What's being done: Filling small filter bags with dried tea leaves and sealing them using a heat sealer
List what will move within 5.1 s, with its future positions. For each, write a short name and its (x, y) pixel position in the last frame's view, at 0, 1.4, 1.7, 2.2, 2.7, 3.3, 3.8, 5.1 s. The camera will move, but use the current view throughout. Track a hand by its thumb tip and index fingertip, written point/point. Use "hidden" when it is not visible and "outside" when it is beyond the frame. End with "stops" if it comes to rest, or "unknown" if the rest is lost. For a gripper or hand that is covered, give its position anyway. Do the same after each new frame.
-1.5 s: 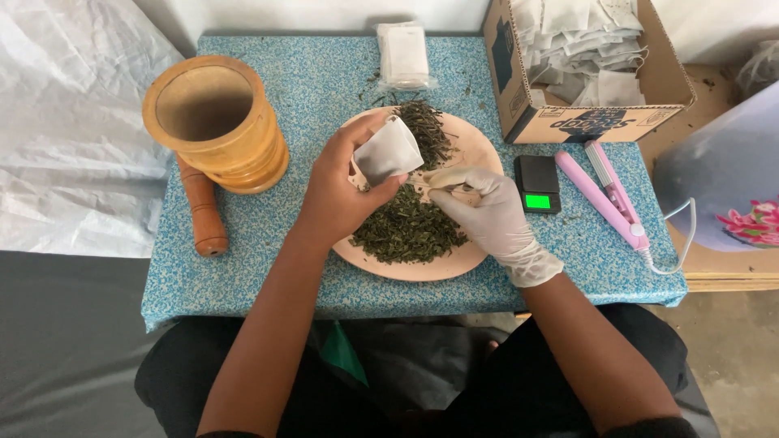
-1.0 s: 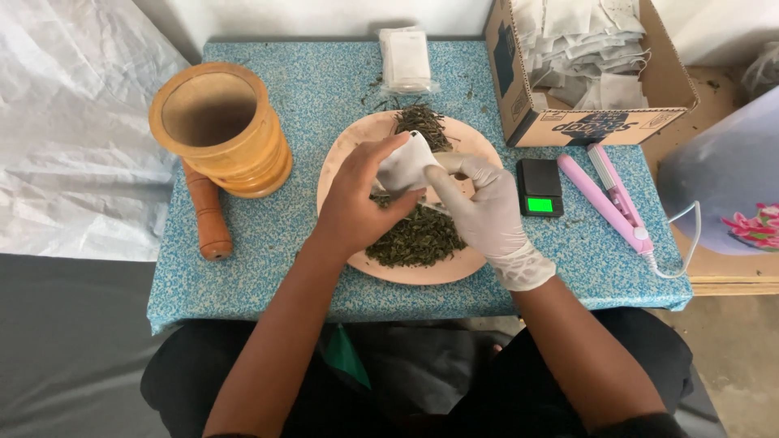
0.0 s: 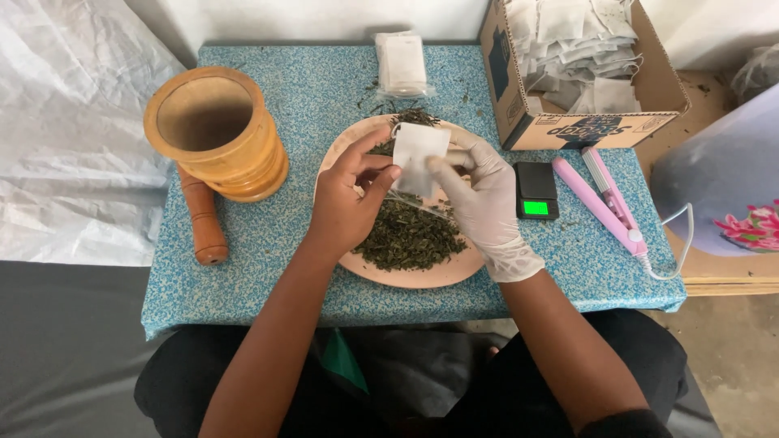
white filter bag: (417, 159) (412, 148) (410, 145) (403, 121) (437, 134) (550, 154) (538, 166) (543, 168)
left hand: (393, 169)/(384, 130) (392, 166)/(401, 148) (391, 166)/(401, 147) (388, 166)/(383, 122) (420, 160)/(424, 130) (520, 158)/(543, 150) (530, 171)/(534, 172) (529, 181)/(540, 171)
right hand: (423, 160)/(434, 129) (418, 169)/(426, 163) (432, 159)/(443, 157) (427, 160)/(429, 150) (448, 167)/(446, 148) (566, 166)/(566, 154) (555, 178)/(548, 175) (553, 174)/(552, 165)

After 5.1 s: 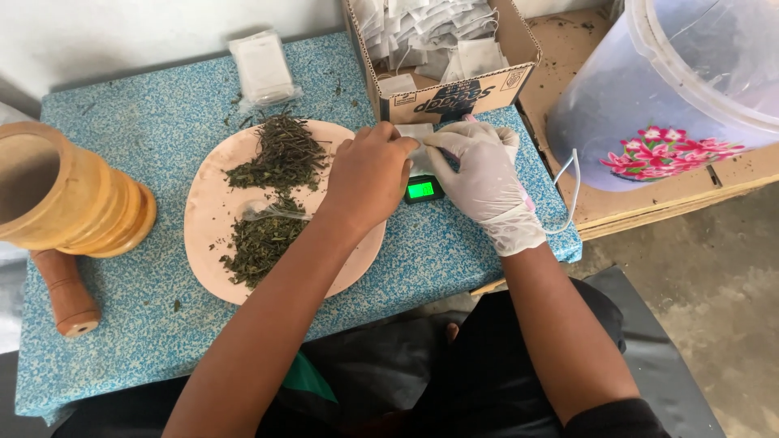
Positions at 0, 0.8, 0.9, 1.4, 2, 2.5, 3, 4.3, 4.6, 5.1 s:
white filter bag: (416, 147) (415, 146) (415, 146) (415, 147) (411, 144) (348, 129) (246, 164) (246, 185) (248, 186) (264, 180)
clear plastic spoon: (282, 213) (282, 213) (282, 213) (282, 213) (282, 213) (282, 213) (282, 213) (330, 149) (323, 154) (314, 163)
left hand: (406, 165)/(415, 151) (408, 167)/(415, 155) (408, 167)/(415, 156) (407, 165)/(413, 158) (408, 163)/(408, 157) (329, 148)/(337, 136) (218, 174)/(230, 167) (212, 181)/(226, 169) (216, 183)/(229, 171) (257, 206)/(248, 167)
right hand: (427, 152)/(425, 142) (424, 152)/(423, 143) (424, 152)/(424, 143) (424, 154)/(425, 146) (423, 156)/(425, 153) (361, 148)/(357, 146) (312, 230)/(312, 206) (381, 126)/(389, 137) (373, 133)/(381, 142) (359, 143)/(369, 148)

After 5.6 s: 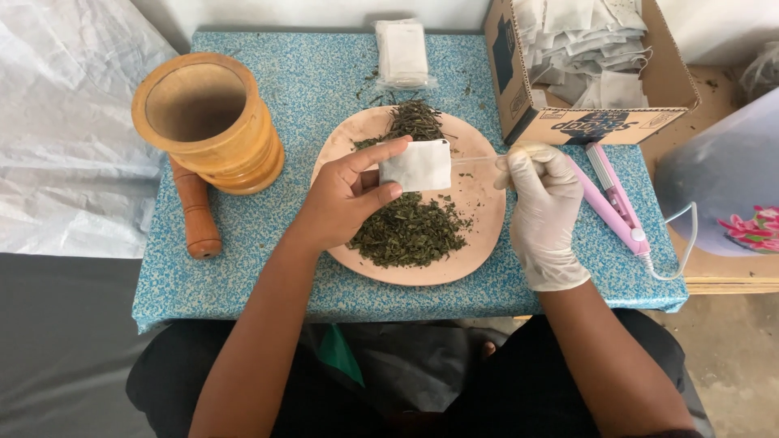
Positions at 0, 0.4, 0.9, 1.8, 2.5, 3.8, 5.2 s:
white filter bag: (415, 165) (415, 169) (413, 167) (376, 133) (373, 141) (364, 134) (558, 146)
clear plastic spoon: (463, 161) (463, 161) (461, 162) (464, 174) (446, 179) (423, 175) (411, 195)
left hand: (399, 189)/(406, 144) (401, 190)/(407, 139) (400, 188)/(403, 136) (365, 159)/(353, 119) (350, 146)/(345, 130) (356, 145)/(342, 125) (538, 170)/(550, 146)
right hand: (513, 148)/(519, 158) (515, 151)/(517, 163) (514, 147)/(520, 162) (487, 172)/(498, 165) (459, 177)/(467, 167) (438, 171)/(442, 162) (558, 164)/(573, 138)

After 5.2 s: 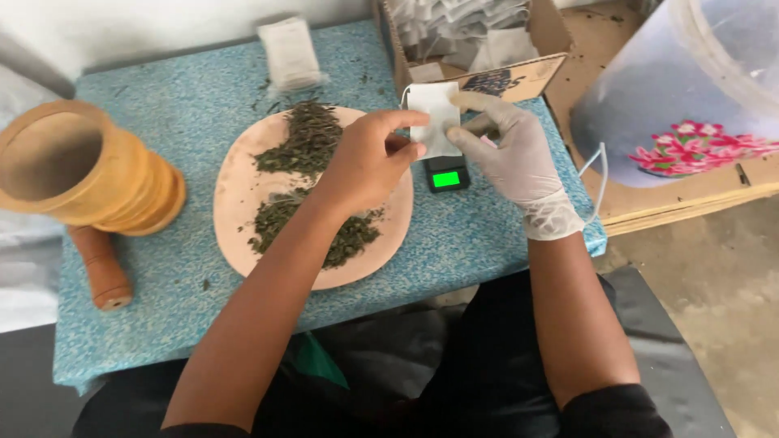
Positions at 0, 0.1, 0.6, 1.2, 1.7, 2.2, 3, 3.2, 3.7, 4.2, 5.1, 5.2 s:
white filter bag: (435, 119) (446, 124) (441, 139) (443, 141) (443, 141) (443, 141) (443, 141) (443, 141) (443, 141) (442, 142) (388, 149) (376, 158)
left hand: (420, 148)/(428, 121) (434, 149)/(440, 124) (431, 151)/(434, 145) (433, 139)/(428, 118) (437, 147)/(432, 124) (435, 150)/(431, 122) (435, 153)/(428, 122) (435, 153)/(428, 124) (435, 153)/(428, 124) (433, 155)/(426, 125) (377, 158)/(382, 131) (363, 170)/(368, 147)
right hand: (440, 137)/(448, 108) (455, 136)/(458, 113) (453, 151)/(451, 143) (457, 121)/(459, 109) (459, 121)/(465, 110) (456, 122)/(461, 115) (452, 134)/(457, 122) (450, 138)/(454, 123) (446, 145)/(450, 128) (439, 152)/(444, 138) (408, 148)/(430, 118) (396, 154)/(418, 123)

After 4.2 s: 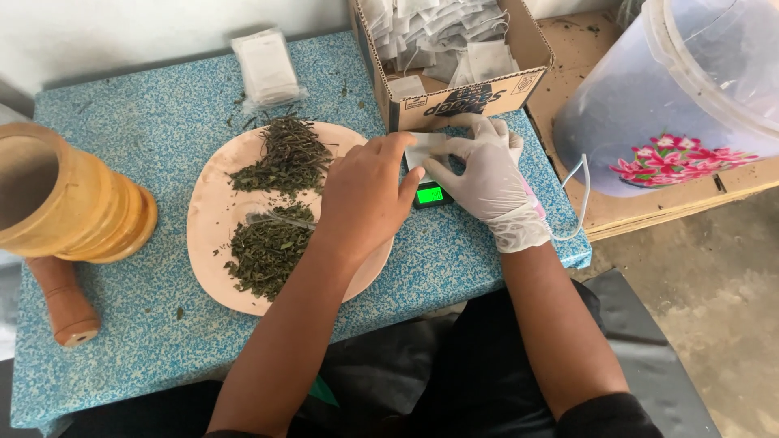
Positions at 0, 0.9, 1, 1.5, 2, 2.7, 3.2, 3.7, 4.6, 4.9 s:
white filter bag: (425, 156) (367, 169) (354, 178) (243, 202) (225, 188) (211, 192) (220, 196) (221, 198) (227, 200) (249, 201)
clear plastic spoon: (285, 220) (285, 220) (285, 220) (285, 220) (282, 225) (299, 177) (305, 167) (306, 172) (307, 179) (305, 187)
left hand: (415, 170)/(407, 140) (356, 177)/(361, 148) (342, 189)/(347, 165) (246, 199)/(245, 195) (236, 188)/(232, 180) (226, 188)/(227, 182) (233, 194)/(238, 183) (234, 195)/(240, 183) (267, 219)/(231, 152) (270, 218)/(246, 168)
right hand: (422, 165)/(427, 150) (389, 165)/(410, 134) (376, 171)/(399, 139) (317, 213)/(308, 195) (325, 222)/(325, 220) (359, 163)/(359, 159) (376, 155)/(372, 163) (378, 157)/(375, 172) (360, 175)/(365, 157) (349, 183)/(359, 169)

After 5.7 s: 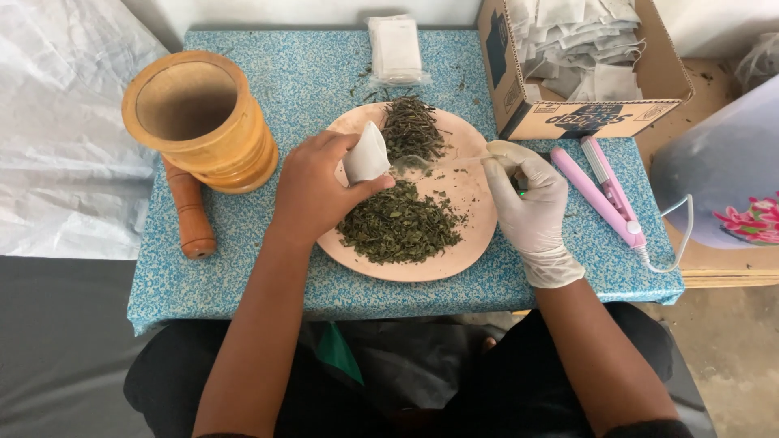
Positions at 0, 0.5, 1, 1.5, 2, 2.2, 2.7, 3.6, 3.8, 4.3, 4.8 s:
white filter bag: (366, 156) (369, 154) (371, 154) (372, 155) (375, 156) (374, 156) (375, 156) (374, 156) (375, 156) (383, 160) (396, 170)
clear plastic spoon: (453, 161) (454, 171) (457, 174) (459, 172) (458, 173) (460, 176) (462, 175) (465, 174) (469, 169) (484, 148) (467, 163)
left hand: (391, 181)/(361, 140) (405, 183)/(365, 137) (406, 183)/(367, 138) (407, 183)/(368, 135) (407, 184)/(370, 134) (406, 183)/(370, 133) (403, 182)/(371, 130) (399, 179)/(372, 129) (397, 178)/(371, 128) (389, 186)/(380, 137) (396, 196)/(396, 146)
right hand: (479, 160)/(486, 148) (487, 156)/(488, 141) (491, 155)/(492, 141) (498, 152)/(500, 135) (489, 159)/(490, 140) (498, 154)/(497, 139) (500, 153)/(502, 135) (502, 152)/(501, 139) (510, 150)/(509, 145) (557, 144)/(564, 131) (523, 154)/(526, 146)

